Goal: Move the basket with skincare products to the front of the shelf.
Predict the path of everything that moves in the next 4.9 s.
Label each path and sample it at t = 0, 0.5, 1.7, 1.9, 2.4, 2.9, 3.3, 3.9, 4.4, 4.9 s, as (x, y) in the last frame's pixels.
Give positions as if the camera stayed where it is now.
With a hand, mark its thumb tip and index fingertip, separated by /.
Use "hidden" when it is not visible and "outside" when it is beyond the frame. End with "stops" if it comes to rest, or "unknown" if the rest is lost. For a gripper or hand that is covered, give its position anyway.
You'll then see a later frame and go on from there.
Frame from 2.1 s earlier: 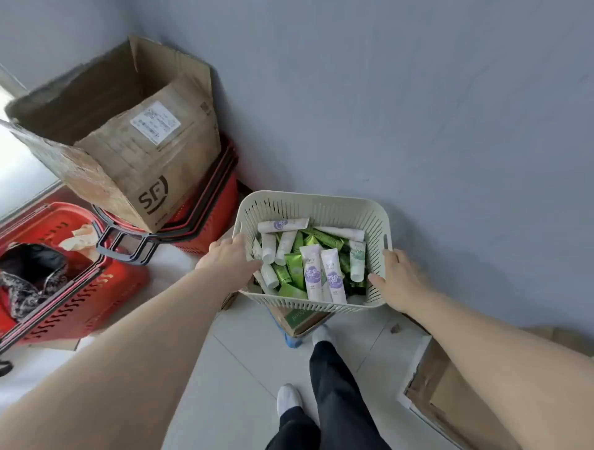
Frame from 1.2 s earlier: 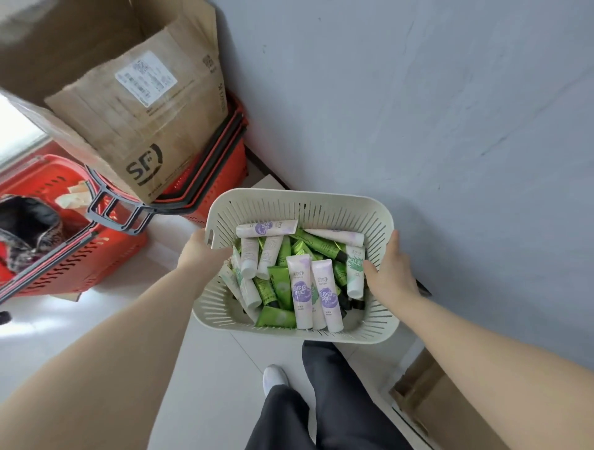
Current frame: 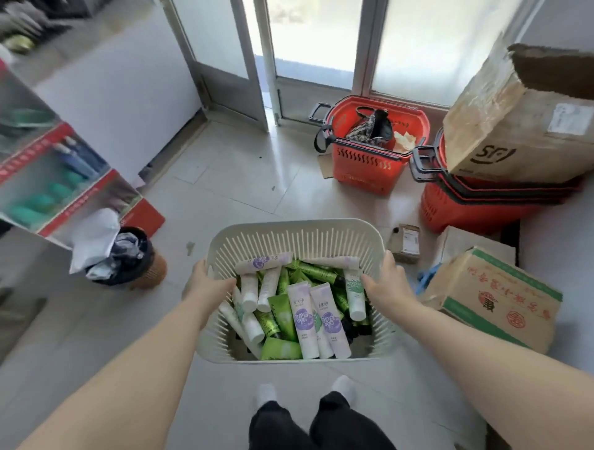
white slotted plastic basket: (295, 292) (141, 390) outside outside outside outside outside outside outside outside
left hand: (234, 281)/(213, 261) (40, 423)/(18, 409) outside outside outside outside outside outside outside outside
right hand: (362, 273)/(384, 252) (199, 333)/(217, 305) outside outside outside outside outside outside outside outside

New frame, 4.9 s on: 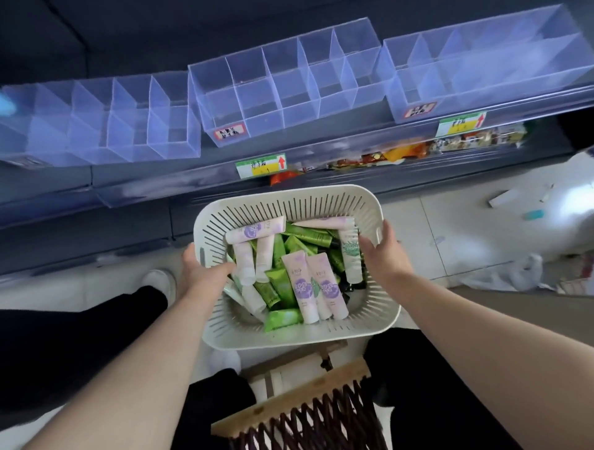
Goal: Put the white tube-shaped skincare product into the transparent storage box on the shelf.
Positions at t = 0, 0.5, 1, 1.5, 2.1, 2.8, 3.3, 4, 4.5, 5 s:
white tube with purple label: (302, 287) (302, 287) (302, 287) (302, 287) (302, 287) (302, 287) (302, 287) (280, 245) (125, 140) (93, 71)
white tube with purple label: (328, 287) (328, 287) (328, 287) (328, 287) (328, 287) (328, 287) (328, 287) (316, 238) (216, 146) (150, 54)
clear divided storage box: (97, 121) (97, 121) (97, 121) (97, 121) (102, 135) (108, 143) stops
clear divided storage box: (290, 82) (290, 82) (290, 82) (290, 82) (295, 86) (297, 92) stops
left hand: (233, 263)/(199, 243) (234, 249)/(232, 220) (240, 235)/(246, 228) (197, 197)/(190, 167) (145, 163)/(147, 143) (231, 197)/(245, 187) (280, 244)/(284, 231) (266, 228)/(266, 234) (57, 129)/(71, 133) (22, 39)/(41, 41)
right hand: (361, 234)/(376, 219) (339, 239)/(322, 204) (315, 238)/(296, 222) (286, 188)/(268, 160) (253, 150)/(244, 102) (300, 219)/(284, 203) (317, 254)/(316, 243) (318, 220)/(311, 210) (220, 120)/(201, 108) (146, 17)/outside

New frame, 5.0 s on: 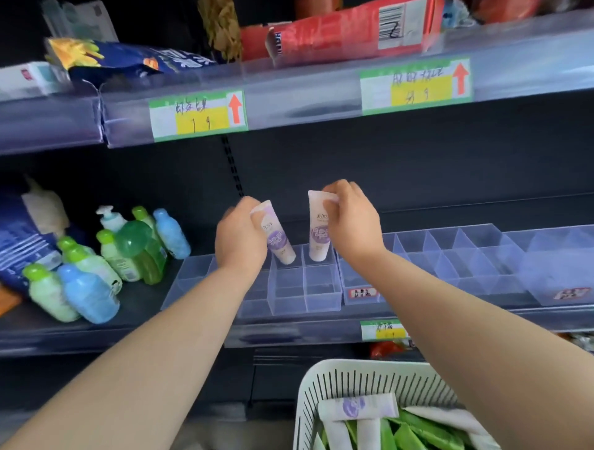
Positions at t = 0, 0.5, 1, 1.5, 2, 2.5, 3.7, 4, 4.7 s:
white tube with purple label: (275, 234) (283, 243) (282, 246) (276, 235) stops
white tube with purple label: (320, 226) (317, 241) (318, 241) (319, 232) stops
white tube with purple label: (357, 407) (357, 407) (357, 407) (357, 407) (357, 407) (367, 404) outside outside (408, 379)
white tube with green label: (368, 434) (368, 434) (368, 434) (368, 434) (368, 434) (368, 434) outside (370, 429) (323, 306)
left hand: (252, 212)/(260, 214) (266, 216)/(273, 215) (261, 224)/(271, 203) (339, 301)/(347, 291) (360, 405)/(363, 404) (346, 413)/(354, 404) (391, 433)/(387, 416) (391, 410)/(378, 404) (320, 294)/(316, 284)
right hand: (335, 205)/(328, 193) (322, 221)/(319, 208) (329, 228)/(323, 203) (398, 351)/(384, 329) (438, 430)/(416, 408) (394, 399)/(398, 413) (442, 395)/(434, 393) (437, 399)/(426, 392) (421, 329)/(407, 324)

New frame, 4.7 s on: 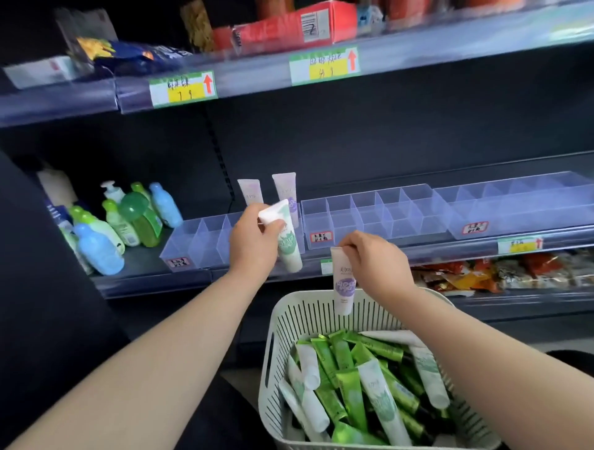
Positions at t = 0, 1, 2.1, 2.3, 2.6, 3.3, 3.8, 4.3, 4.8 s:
white tube with purple label: (344, 281) (329, 264) (257, 221) (257, 223) (255, 224) (256, 226) (218, 197) (233, 209) (229, 205)
white tube with green label: (284, 237) (289, 210) stops
left hand: (277, 220)/(274, 213) (257, 201)/(263, 185) (217, 217)/(226, 205) (214, 221)/(224, 210) (223, 223)/(231, 213) (238, 209)/(247, 194) (195, 184)/(202, 178) (214, 193)/(219, 183) (235, 217)/(238, 205)
right hand: (350, 243)/(343, 244) (329, 228)/(324, 231) (262, 191)/(253, 190) (265, 192)/(252, 194) (263, 193)/(256, 186) (293, 211)/(286, 205) (274, 225)/(263, 219) (267, 229)/(264, 224) (305, 252)/(297, 249)

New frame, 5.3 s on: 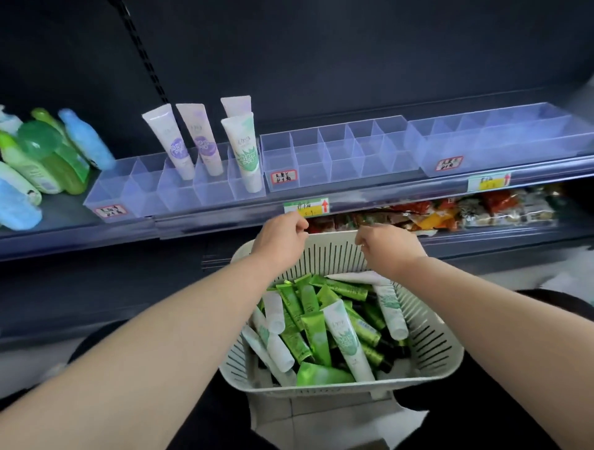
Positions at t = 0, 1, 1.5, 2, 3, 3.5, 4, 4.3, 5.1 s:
white tube with purple label: (274, 312) (274, 312) (276, 321) (273, 318) (103, 162) (79, 127) (108, 155) (109, 155) (100, 149)
white tube with purple label: (359, 277) (354, 287) (342, 275) (332, 284) (188, 170) (131, 138) (146, 157) (145, 156) (138, 146)
left hand: (303, 231)/(306, 225) (312, 285)/(316, 283) (268, 296)/(271, 297) (284, 301)/(279, 295) (82, 143)/(74, 142) (60, 114)/(53, 101) (76, 132)/(89, 124) (69, 128)/(81, 112) (172, 169)/(189, 161)
right hand: (371, 242)/(356, 237) (365, 294)/(371, 282) (339, 281)/(347, 270) (324, 269)/(335, 266) (184, 140)/(175, 127) (126, 113)/(111, 99) (141, 131)/(122, 111) (136, 129)/(119, 112) (248, 206)/(226, 191)

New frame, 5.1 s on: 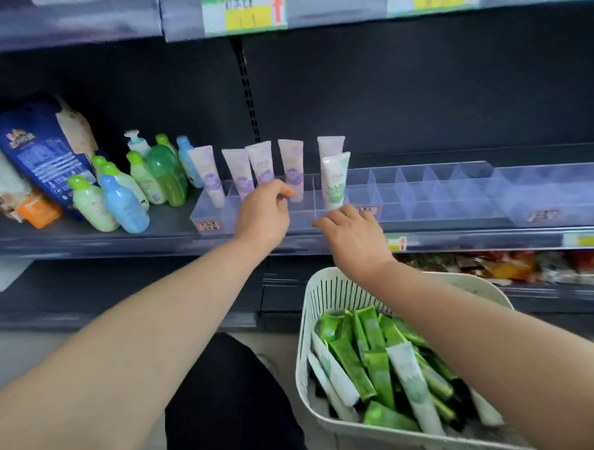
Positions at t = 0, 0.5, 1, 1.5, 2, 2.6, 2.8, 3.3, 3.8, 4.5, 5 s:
white tube with green label: (415, 385) (415, 385) (417, 360) (410, 339) (391, 271) (293, 179) (298, 188) stops
white tube with green label: (335, 371) (335, 371) (335, 371) (345, 383) (343, 292) (257, 170) (263, 173) (267, 191) (272, 197) stops
left hand: (278, 198)/(292, 192) (365, 307)/(376, 304) (323, 341)/(323, 345) (340, 342)/(344, 341) (332, 268)/(323, 260) (235, 151)/(239, 136) (243, 158)/(261, 139) (256, 168)/(266, 154) (274, 157)/(285, 143) (395, 295)/(401, 288) (377, 322)/(385, 319)
right hand: (339, 238)/(319, 221) (423, 345)/(406, 328) (404, 332)/(401, 321) (406, 317)/(403, 310) (389, 250)/(384, 240) (305, 159)/(296, 144) (313, 170)/(301, 154) (308, 161)/(288, 141) (341, 186)/(318, 164) (465, 321)/(443, 305) (467, 351)/(452, 335)

